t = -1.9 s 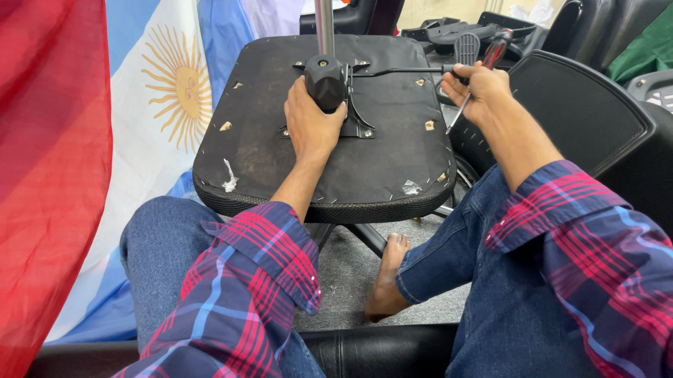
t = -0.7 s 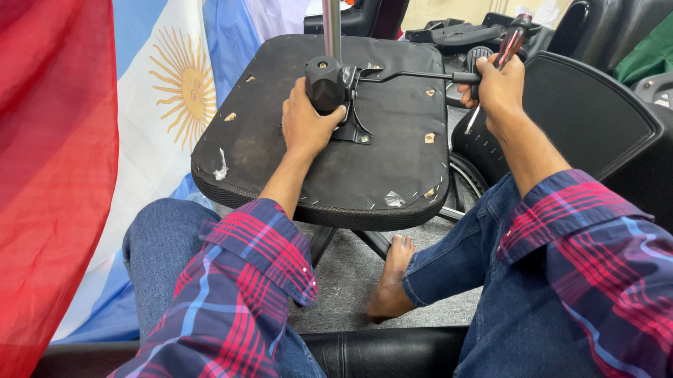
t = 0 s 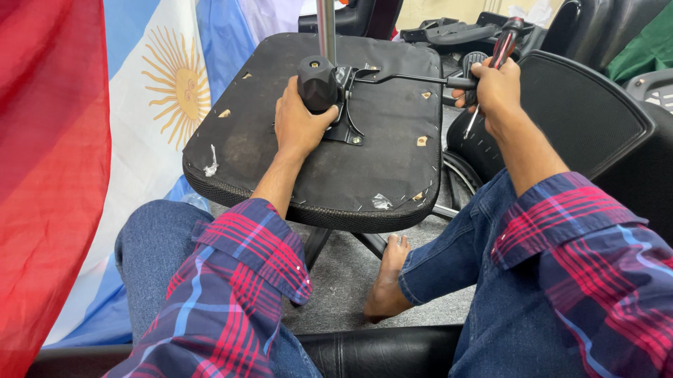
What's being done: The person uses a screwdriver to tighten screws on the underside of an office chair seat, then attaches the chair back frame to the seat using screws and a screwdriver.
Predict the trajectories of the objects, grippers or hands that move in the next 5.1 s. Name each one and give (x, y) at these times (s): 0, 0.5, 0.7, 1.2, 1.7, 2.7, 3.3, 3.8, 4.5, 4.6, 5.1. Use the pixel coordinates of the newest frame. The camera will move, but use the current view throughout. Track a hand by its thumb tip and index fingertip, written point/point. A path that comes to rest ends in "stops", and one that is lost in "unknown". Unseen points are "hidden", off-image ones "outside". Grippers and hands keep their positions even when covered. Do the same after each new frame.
black office chair seat with mechanism: (321, 121) (318, 121) (318, 122) (323, 123) (330, 118) (342, 117) (337, 124) (331, 122) stops
red and black screwdriver: (492, 72) (499, 76) (501, 77) (520, 93) (483, 76) (451, 80) (455, 88) (450, 89) (455, 90) (454, 89) (425, 75)
left hand: (334, 110)/(304, 77) (332, 110)/(302, 80) (331, 111)/(303, 82) (335, 109)/(301, 62) (310, 114)/(276, 92) (359, 141)/(302, 97) (323, 141)/(310, 97) (327, 131)/(312, 94) (408, 167)/(386, 138) stops
right hand: (479, 66)/(481, 68) (471, 77)/(487, 77) (465, 81)/(489, 84) (515, 74)/(515, 91) (482, 70)/(469, 73) (453, 71)/(459, 67) (458, 76)/(457, 79) (453, 78)/(452, 79) (458, 78)/(458, 80) (457, 76)/(456, 79) (437, 82)/(431, 46)

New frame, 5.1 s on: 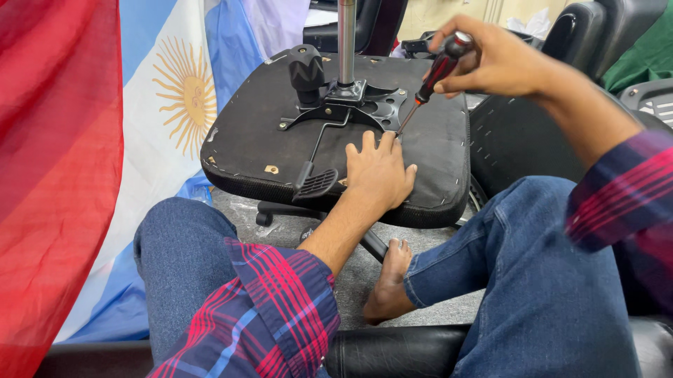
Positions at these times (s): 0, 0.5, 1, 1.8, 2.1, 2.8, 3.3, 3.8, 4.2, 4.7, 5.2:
black office chair seat with mechanism: (341, 128) (341, 128) (341, 128) (341, 128) (341, 128) (341, 132) (333, 146) (332, 137) stops
red and black screwdriver: (430, 83) (409, 83) (403, 83) (409, 80) (411, 72) (412, 88) (409, 105) (407, 102) (403, 93) stops
left hand: (412, 169)/(392, 143) (410, 168)/(390, 140) (413, 171)/(392, 142) (426, 90)/(403, 78) (415, 90)/(408, 79) (327, 156)/(324, 119) (304, 160)/(314, 138) (411, 84)/(397, 51) (425, 63)/(415, 45) (422, 68)/(400, 49) (415, 63)/(409, 41)
right hand: (443, 90)/(436, 55) (406, 80)/(409, 61) (390, 63)/(402, 43) (409, 71)/(403, 45) (410, 65)/(433, 46) (412, 61)/(413, 50) (407, 86)/(407, 64) (405, 86)/(412, 68) (395, 91)/(390, 79) (393, 100)/(395, 86) (394, 102)/(393, 86)

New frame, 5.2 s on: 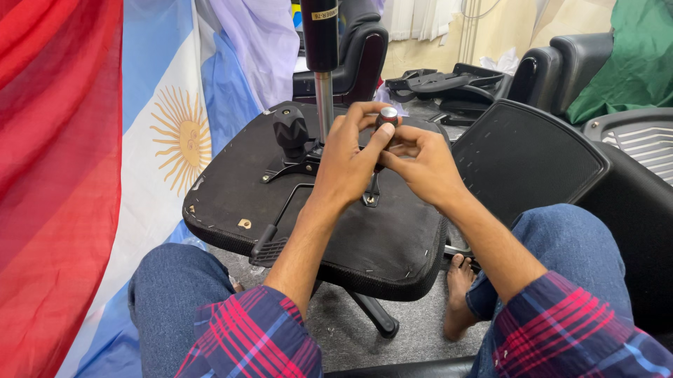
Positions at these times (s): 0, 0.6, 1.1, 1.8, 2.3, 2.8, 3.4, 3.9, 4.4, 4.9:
red and black screwdriver: (381, 149) (405, 152) (446, 160) (449, 166) (445, 168) (437, 164) (402, 149) (388, 146) (383, 147) (437, 138)
left hand: (394, 126)/(388, 105) (371, 163)/(357, 146) (373, 195)/(360, 173) (368, 198)/(366, 189) (374, 201)/(374, 195) (370, 202)/(366, 179) (376, 199)/(372, 187) (381, 194)/(376, 183) (378, 190)/(378, 183) (377, 197)/(376, 177)
right hand: (377, 154)/(377, 138) (385, 138)/(396, 151) (456, 133)/(449, 148) (463, 138)/(454, 152) (452, 140)/(442, 155) (434, 139)/(428, 156) (382, 139)/(388, 142) (371, 151)/(382, 137) (383, 161)/(387, 140) (417, 139)/(418, 132)

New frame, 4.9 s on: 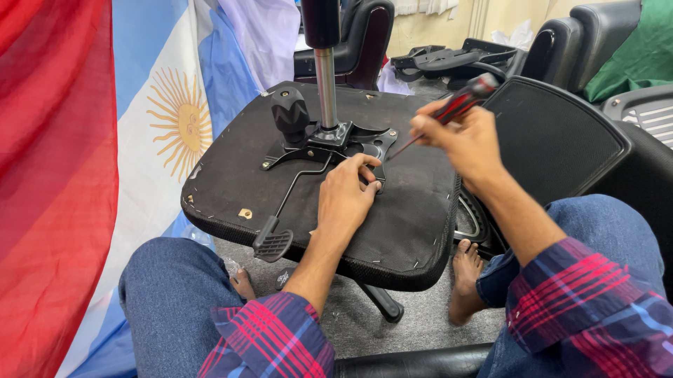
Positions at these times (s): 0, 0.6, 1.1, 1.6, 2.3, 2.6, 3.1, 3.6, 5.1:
black office chair seat with mechanism: (324, 172) (324, 175) (338, 180) (342, 176) (330, 175) (330, 173) (335, 175) (321, 178) (322, 172)
red and black screwdriver: (442, 116) (436, 128) (407, 162) (393, 167) (292, 169) stops
left hand: (378, 184)/(377, 163) (371, 192)/(344, 187) (324, 155)/(307, 173) (312, 126)/(303, 150) (346, 162)/(335, 171) (387, 202)/(388, 163) (391, 203)/(394, 164) (366, 199)/(365, 175) (311, 189)/(312, 169)
right hand: (420, 121)/(421, 114) (436, 128)/(428, 119) (405, 167)/(408, 145) (388, 160)/(392, 155) (435, 158)/(439, 151) (429, 174)/(435, 160) (433, 170)/(439, 159) (422, 187)/(431, 217) (450, 172)/(444, 163)

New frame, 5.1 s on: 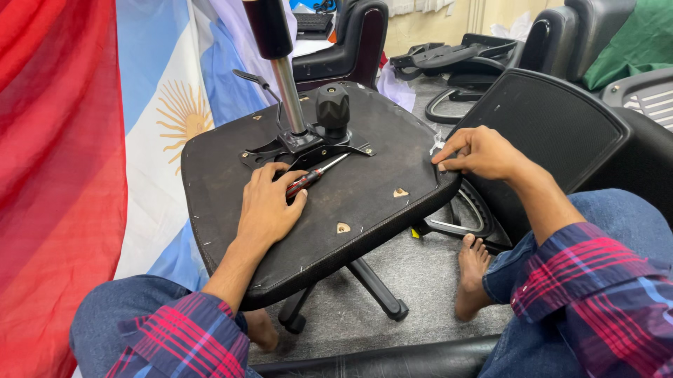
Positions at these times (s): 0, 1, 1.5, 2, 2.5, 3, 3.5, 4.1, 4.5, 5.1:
left hand: (303, 194)/(304, 173) (273, 189)/(278, 170) (410, 202)/(401, 184) (415, 190)/(410, 189) (418, 184)/(416, 184) (415, 184)/(408, 181) (428, 212)/(423, 207) (435, 222)/(427, 216) (419, 194)/(414, 194) (415, 180)/(406, 190)
right hand: (444, 170)/(438, 161) (437, 208)/(426, 198) (422, 190)/(424, 190) (429, 191)/(425, 189) (434, 185)/(429, 182) (433, 190)/(436, 185) (457, 204)/(455, 202) (441, 195)/(461, 183) (445, 175)/(459, 171) (428, 195)/(427, 185)

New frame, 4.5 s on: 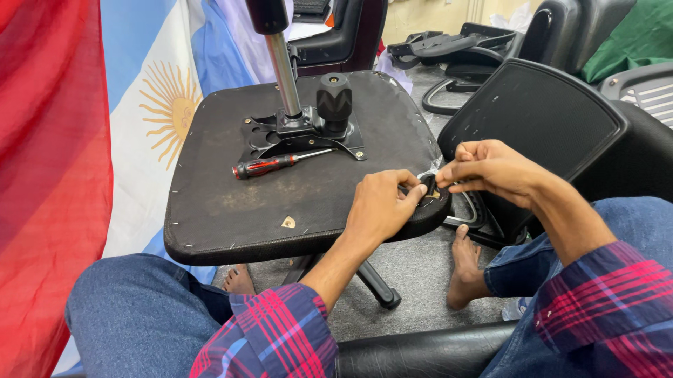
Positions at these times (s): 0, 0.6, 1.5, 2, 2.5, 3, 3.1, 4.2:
left hand: (425, 189)/(418, 189) (421, 174)/(410, 185) (435, 185)/(420, 184) (446, 209)/(444, 200) (439, 202)/(438, 196) (427, 209)/(433, 204) (424, 214)/(431, 208) (410, 247)/(436, 197)
right hand: (451, 170)/(466, 166) (433, 191)/(431, 180) (450, 174)/(445, 165) (459, 177)/(451, 184) (452, 201)/(470, 185) (449, 188)/(457, 192) (444, 168)/(455, 179) (431, 161)/(430, 174)

